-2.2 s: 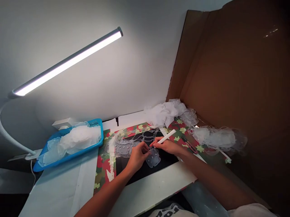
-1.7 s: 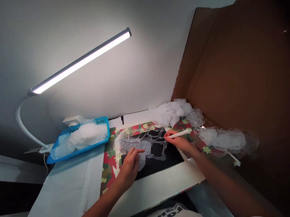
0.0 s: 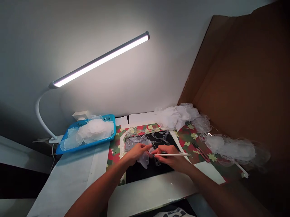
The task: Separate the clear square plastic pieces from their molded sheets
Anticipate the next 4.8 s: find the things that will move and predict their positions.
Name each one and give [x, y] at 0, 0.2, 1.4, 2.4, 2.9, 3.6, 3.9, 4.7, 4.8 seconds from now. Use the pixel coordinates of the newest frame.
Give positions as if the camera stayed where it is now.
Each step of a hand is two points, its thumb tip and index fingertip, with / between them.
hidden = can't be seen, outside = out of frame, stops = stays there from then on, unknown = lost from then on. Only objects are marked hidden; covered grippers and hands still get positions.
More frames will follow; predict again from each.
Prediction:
white craft knife: [172, 155] [175, 139] [170, 167] [159, 172] [180, 153] [166, 141] [175, 139] [154, 155] [152, 156]
translucent molded plastic sheet: [146, 140] [146, 140] [146, 140] [146, 140] [154, 151] [153, 146] stops
stack of clear square plastic pieces: [144, 159] [151, 158] hidden hidden [137, 154] [150, 156] [123, 163] hidden hidden
left hand: [152, 145]/[151, 153] [154, 152]/[151, 154] [137, 168]/[147, 159] [137, 169]/[147, 163] [146, 145]/[147, 150] [151, 153]/[151, 156] [123, 154]/[127, 155] [138, 164]/[141, 154] [138, 164]/[141, 154]
right hand: [156, 155]/[161, 159] [159, 145]/[164, 148] [159, 169]/[160, 171] [152, 158]/[149, 160] [161, 150]/[163, 155] [154, 146]/[159, 149] [161, 141]/[165, 144] [143, 153]/[145, 156] [144, 153]/[145, 156]

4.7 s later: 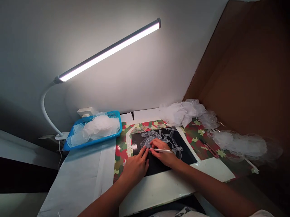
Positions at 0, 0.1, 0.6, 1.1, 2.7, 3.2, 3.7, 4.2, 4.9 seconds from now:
white craft knife: [162, 150] [161, 152] [183, 135] [176, 156] hidden hidden hidden [196, 119] [243, 48]
stack of clear square plastic pieces: hidden hidden hidden [145, 160] [139, 159] [83, 130] hidden hidden hidden
translucent molded plastic sheet: hidden hidden hidden hidden hidden hidden hidden [180, 112] [198, 86]
left hand: [146, 160]/[148, 149] [146, 160]/[148, 149] [144, 160]/[148, 150] [152, 151]/[151, 156] [137, 146]/[140, 151] [85, 122]/[82, 119] [88, 119]/[90, 116] [149, 128]/[151, 125] [170, 98]/[170, 96]
right hand: [151, 149]/[153, 151] [151, 149]/[153, 151] [166, 133]/[165, 137] [156, 156]/[157, 159] unknown

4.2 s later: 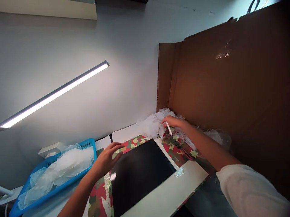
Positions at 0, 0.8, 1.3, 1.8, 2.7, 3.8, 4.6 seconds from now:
white craft knife: [169, 128] [167, 79] [167, 145] [180, 175] [188, 209] [163, 151] [162, 153]
translucent molded plastic sheet: [156, 124] [160, 101] [123, 134] [137, 166] [134, 185] [136, 183] [136, 183]
left hand: [123, 152]/[127, 147] [141, 115]/[142, 112] [99, 102]/[101, 109] [131, 150]/[133, 142] unknown
right hand: [163, 127]/[164, 124] [155, 61]/[156, 70] [144, 124]/[146, 128] [171, 162]/[172, 162] [169, 203]/[168, 203] [154, 156]/[155, 157] [154, 156]/[153, 158]

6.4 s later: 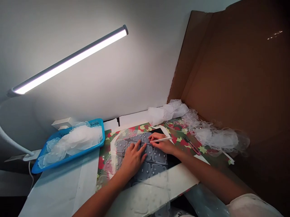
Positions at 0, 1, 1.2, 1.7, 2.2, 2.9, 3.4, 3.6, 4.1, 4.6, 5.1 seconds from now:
white craft knife: [160, 140] [177, 124] [168, 134] [163, 126] [148, 138] [157, 130] [159, 127] [152, 126] [145, 128] [136, 138] [138, 136]
stack of clear square plastic pieces: hidden [139, 146] [149, 141] [145, 141] hidden hidden [138, 141] [138, 142] hidden hidden hidden
left hand: [145, 153]/[146, 144] [147, 142]/[147, 145] [150, 133]/[148, 140] [141, 138]/[142, 139] [138, 150]/[138, 142] [135, 151]/[137, 143] [139, 136]/[137, 140] [137, 138]/[137, 139] [121, 145]/[124, 141] [124, 153]/[128, 141] [123, 154]/[128, 143]
right hand: [152, 141]/[154, 143] [164, 125]/[166, 128] [154, 136]/[157, 138] [154, 130]/[158, 132] [140, 141]/[143, 143] [149, 129]/[149, 131] [143, 134]/[147, 136] [141, 132]/[146, 133] [137, 131]/[139, 132] [129, 140]/[131, 141] [134, 132]/[133, 134]

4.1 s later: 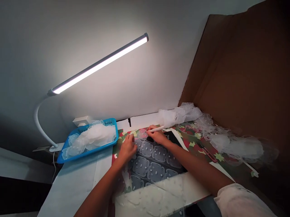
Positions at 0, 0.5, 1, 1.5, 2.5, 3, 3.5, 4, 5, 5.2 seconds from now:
white craft knife: [156, 130] [147, 138] [149, 137] [155, 142] [153, 138] [161, 126] [168, 133] [191, 145] [193, 148] [188, 152]
stack of clear square plastic pieces: hidden hidden hidden [135, 146] [142, 156] [109, 133] hidden hidden hidden hidden
left hand: [133, 145]/[136, 141] [135, 153]/[139, 142] [135, 154]/[139, 143] [140, 134]/[139, 141] [138, 153]/[139, 151] [109, 130]/[106, 132] unknown
right hand: [149, 132]/[150, 134] [140, 140]/[142, 142] [145, 133]/[144, 134] [144, 143]/[146, 146] [142, 146]/[148, 146] [151, 129]/[155, 132] [158, 136]/[160, 138] [176, 146]/[177, 148] [179, 147]/[181, 149] [176, 154]/[178, 157]

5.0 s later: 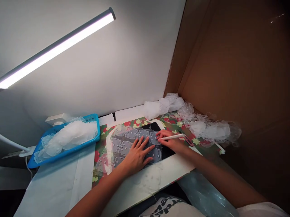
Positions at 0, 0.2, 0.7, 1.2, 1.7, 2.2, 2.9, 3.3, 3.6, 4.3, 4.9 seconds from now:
white craft knife: [173, 137] [168, 141] [168, 143] [185, 130] [170, 125] [176, 122] [154, 140] [173, 124] [171, 130] [159, 122] [145, 135]
stack of clear square plastic pieces: hidden hidden hidden [162, 130] [155, 140] [127, 144] [130, 142] [133, 142] [134, 141] [141, 139] hidden
left hand: [151, 159]/[154, 146] [152, 160]/[155, 147] [152, 160]/[155, 147] [151, 138]/[152, 141] [154, 136]/[154, 137] [130, 139]/[133, 137] [141, 151]/[143, 143] [140, 152]/[143, 144] [139, 127]/[141, 138] [137, 138]/[139, 140] [133, 147]/[135, 138]
right hand: [160, 137]/[162, 140] [157, 145]/[159, 147] [157, 145]/[158, 148] [170, 128]/[173, 132] [158, 130]/[162, 133] [161, 125]/[164, 129] [146, 141]/[148, 143] [159, 125]/[159, 127] [156, 129]/[158, 133] [151, 126]/[155, 128] [137, 137]/[139, 139]

